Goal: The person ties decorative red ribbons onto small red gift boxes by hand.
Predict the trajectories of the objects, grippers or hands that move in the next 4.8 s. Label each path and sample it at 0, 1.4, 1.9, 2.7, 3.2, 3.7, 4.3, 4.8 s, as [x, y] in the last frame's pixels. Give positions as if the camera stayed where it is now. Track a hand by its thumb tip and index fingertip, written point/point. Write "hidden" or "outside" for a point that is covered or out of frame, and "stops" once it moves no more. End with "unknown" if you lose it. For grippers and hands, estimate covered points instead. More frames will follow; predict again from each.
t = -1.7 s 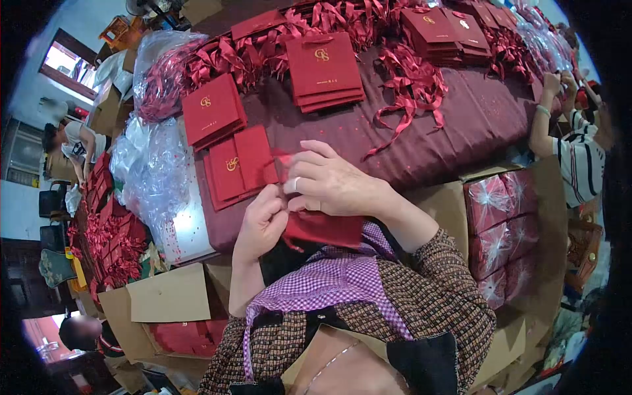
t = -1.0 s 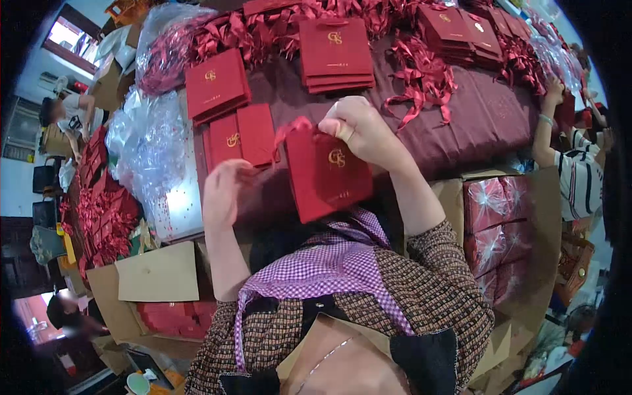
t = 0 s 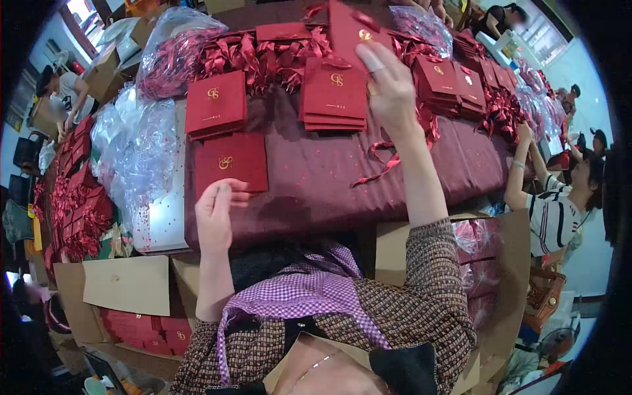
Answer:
red paper gift bag with gold logo: [357, 36] [335, 91] stops
red satin ribbon: [363, 19] [337, 64] stops
red paper gift bag with gold logo: [234, 163] [274, 181] [275, 176] [281, 188] [284, 190] [293, 202] [295, 208] [295, 214]
red satin ribbon: [375, 175] [377, 160] [367, 167] [346, 166] [353, 174] [371, 172] [389, 172] [348, 189]
red paper gift bag with gold logo: [223, 168] [254, 183] stops
left hand: [224, 184]/[236, 180] [253, 180]/[238, 172] [257, 162]/[243, 154] [260, 172]/[258, 162] [265, 175]/[263, 167] [268, 184]/[273, 171] [258, 192]/[260, 188] [224, 169]/[229, 174]
right hand: [370, 77]/[361, 49] [363, 170]/[362, 160] [316, 180]/[312, 169] [281, 175]/[283, 167] [280, 173]/[286, 169] [287, 182]/[291, 177] [297, 186]/[303, 166] [297, 190]/[300, 186]

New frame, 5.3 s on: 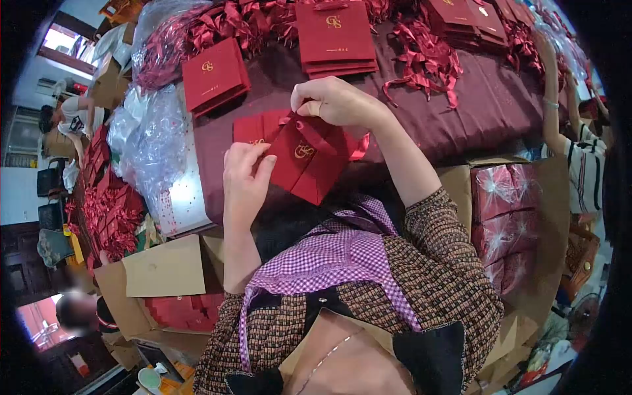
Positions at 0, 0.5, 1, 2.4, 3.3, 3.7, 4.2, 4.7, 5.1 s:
red paper gift bag with gold logo: [307, 156] [295, 147] [294, 140] [298, 129] [291, 128] [294, 128] [292, 128] [296, 128] [293, 136]
red satin ribbon: [321, 136] [310, 134] [307, 122] [293, 114] [291, 112] [292, 113] [294, 113] [295, 112] [290, 122]
left hand: [270, 158]/[266, 149] [256, 152]/[254, 154] [257, 147]/[257, 150] [273, 157]/[273, 142] [277, 154]/[277, 145] [277, 155]/[277, 146] [277, 157]/[276, 148] [276, 162]/[277, 146] [266, 167]/[268, 158]
right hand: [301, 110]/[300, 107] [360, 139]/[356, 124] [384, 139]/[369, 128] [288, 155]/[294, 146] [289, 151]/[294, 145] [291, 152]/[299, 148] [291, 153]/[293, 150] [293, 153]/[297, 147] [291, 170]/[283, 155]

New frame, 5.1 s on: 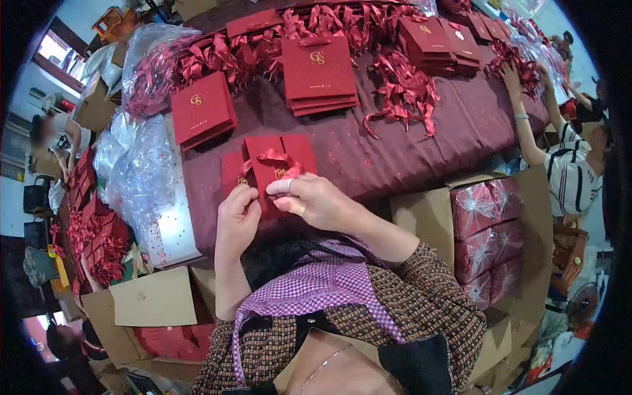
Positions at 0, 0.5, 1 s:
red paper gift bag with gold logo: [280, 173] [303, 220] [316, 234]
red satin ribbon: [278, 160] [294, 202] [311, 243]
left hand: [255, 203]/[257, 194] [267, 227]/[270, 221] [280, 230]/[282, 226]
right hand: [280, 206]/[272, 192] [289, 236]/[270, 208] [293, 244]/[293, 219]

